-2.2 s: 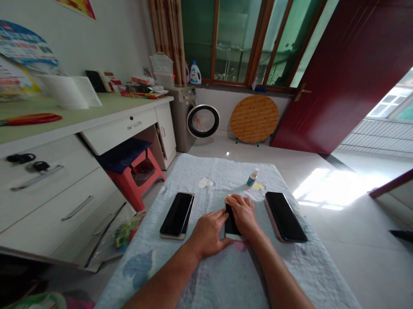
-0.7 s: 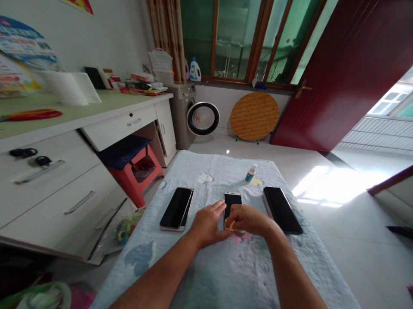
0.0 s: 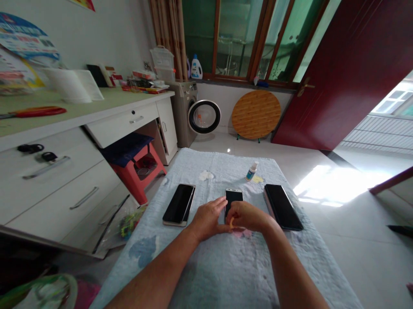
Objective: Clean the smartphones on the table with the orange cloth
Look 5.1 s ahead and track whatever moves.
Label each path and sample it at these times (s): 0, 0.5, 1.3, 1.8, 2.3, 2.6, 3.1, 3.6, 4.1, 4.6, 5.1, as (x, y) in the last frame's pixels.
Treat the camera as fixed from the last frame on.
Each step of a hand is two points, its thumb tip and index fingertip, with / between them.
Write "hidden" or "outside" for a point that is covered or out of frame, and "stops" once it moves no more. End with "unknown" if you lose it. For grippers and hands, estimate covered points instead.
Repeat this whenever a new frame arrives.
small orange cloth: (232, 223) (236, 194) (232, 189) (229, 188) (226, 219) (234, 224) (239, 193) (245, 214) (241, 207) (236, 193) (223, 186)
right hand: (236, 223)/(228, 229) (238, 193)/(233, 193) (231, 194)/(226, 191) (230, 196)/(223, 192) (231, 217)/(224, 223) (239, 225)/(234, 231) (240, 193)/(236, 194) (244, 214)/(238, 214) (241, 202)/(236, 201) (238, 192)/(235, 188) (227, 187)/(221, 186)

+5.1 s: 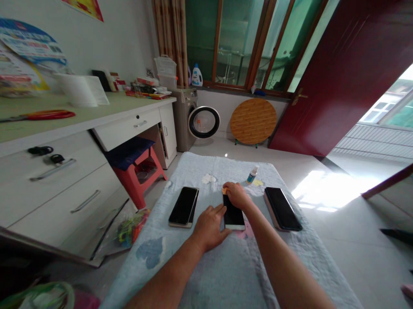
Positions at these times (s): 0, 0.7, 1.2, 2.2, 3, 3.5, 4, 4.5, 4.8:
small orange cloth: (225, 190) (236, 191) (242, 213) (225, 189) (223, 220) (239, 221) (237, 223) (236, 225) (240, 224)
left hand: (230, 230)/(229, 210) (231, 230)/(228, 208) (229, 226)/(226, 206) (229, 226)/(224, 199) (225, 225)/(218, 193) (222, 220)/(229, 210) (224, 216)/(231, 211) stops
right hand: (230, 191)/(223, 189) (239, 192)/(235, 191) (243, 214)/(240, 211) (229, 190)/(224, 189) (222, 218)/(220, 220) (242, 223)/(235, 221) (226, 224)/(223, 224) (238, 227)/(235, 227) (228, 224)/(224, 223)

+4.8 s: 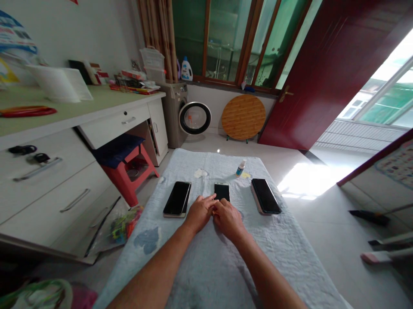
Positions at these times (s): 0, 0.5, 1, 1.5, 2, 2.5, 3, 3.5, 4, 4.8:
small orange cloth: (229, 212) (235, 210) (228, 188) (231, 200) (228, 197) (224, 195) (223, 195) (230, 193) (230, 194) (219, 206)
left hand: (215, 206)/(221, 201) (214, 205)/(218, 198) (221, 213)/(219, 200) (220, 214)/(219, 198) (221, 208)/(218, 197) (221, 209)/(219, 205) (217, 209)/(215, 194) (210, 204)/(209, 196) (220, 214)/(214, 204) (220, 215)/(216, 202)
right hand: (218, 212)/(215, 211) (236, 208)/(234, 207) (230, 189)/(227, 188) (232, 196)/(231, 195) (228, 192)/(227, 193) (222, 196)/(222, 194) (223, 196)/(222, 195) (228, 193)/(228, 193) (231, 194)/(228, 193) (222, 206)/(218, 209)

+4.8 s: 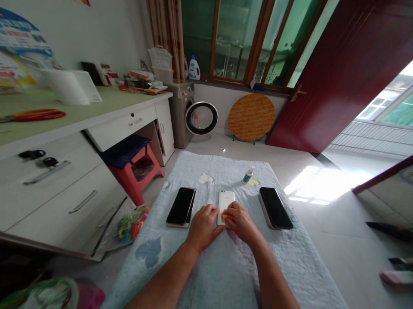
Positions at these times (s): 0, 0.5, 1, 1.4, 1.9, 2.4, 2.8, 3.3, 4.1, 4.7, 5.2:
small orange cloth: (225, 217) (232, 196) (224, 189) (225, 189) (235, 203) (235, 226) (234, 204) (229, 188) (218, 216) (219, 196) (225, 187)
left hand: (225, 227)/(221, 213) (224, 226)/(221, 213) (223, 226)/(221, 213) (224, 226)/(221, 212) (227, 226)/(222, 214) (225, 226)/(222, 213) (226, 226)/(223, 212) (225, 225)/(223, 211) (218, 222)/(217, 201) (223, 224)/(221, 205) (223, 224)/(225, 210)
right hand: (228, 218)/(223, 221) (235, 196)/(231, 197) (226, 190)/(223, 192) (227, 189)/(225, 191) (237, 203)/(236, 204) (239, 224)/(237, 227) (237, 202)/(236, 204) (231, 190)/(228, 191) (218, 215)/(215, 218) (221, 195)/(218, 197) (228, 188)/(225, 188)

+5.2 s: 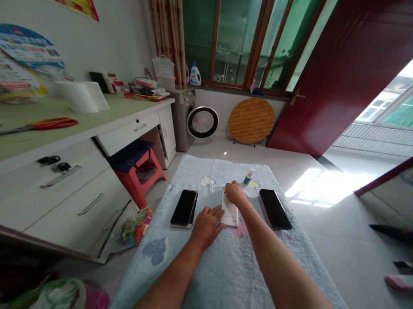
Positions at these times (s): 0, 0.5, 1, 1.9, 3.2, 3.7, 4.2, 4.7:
small orange cloth: (226, 189) (230, 192) (229, 195) (230, 222) (231, 204) (233, 193) (227, 189) (227, 190)
right hand: (229, 190)/(226, 191) (233, 191)/(231, 193) (231, 195)/(228, 197) (233, 223)/(227, 224) (232, 206)/(228, 207) (234, 194)/(231, 195) (228, 189)/(227, 190) (228, 191)/(227, 191)

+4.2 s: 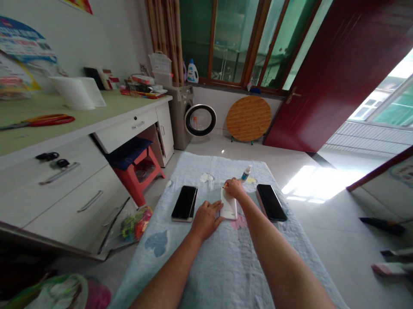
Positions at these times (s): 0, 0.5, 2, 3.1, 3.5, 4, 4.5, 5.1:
small orange cloth: (226, 185) (225, 186) (235, 212) (219, 189) (220, 201) (223, 219) (226, 210) (232, 211)
left hand: (223, 218)/(224, 205) (223, 218)/(224, 205) (225, 218)/(225, 205) (222, 218)/(222, 204) (221, 216)/(216, 194) (220, 219)/(226, 207) stops
right hand: (227, 185)/(225, 186) (227, 186)/(225, 187) (237, 204)/(237, 206) (220, 190)/(217, 192) (219, 205)/(218, 207) (224, 220)/(221, 224) (229, 211)/(225, 213) (234, 212)/(229, 212)

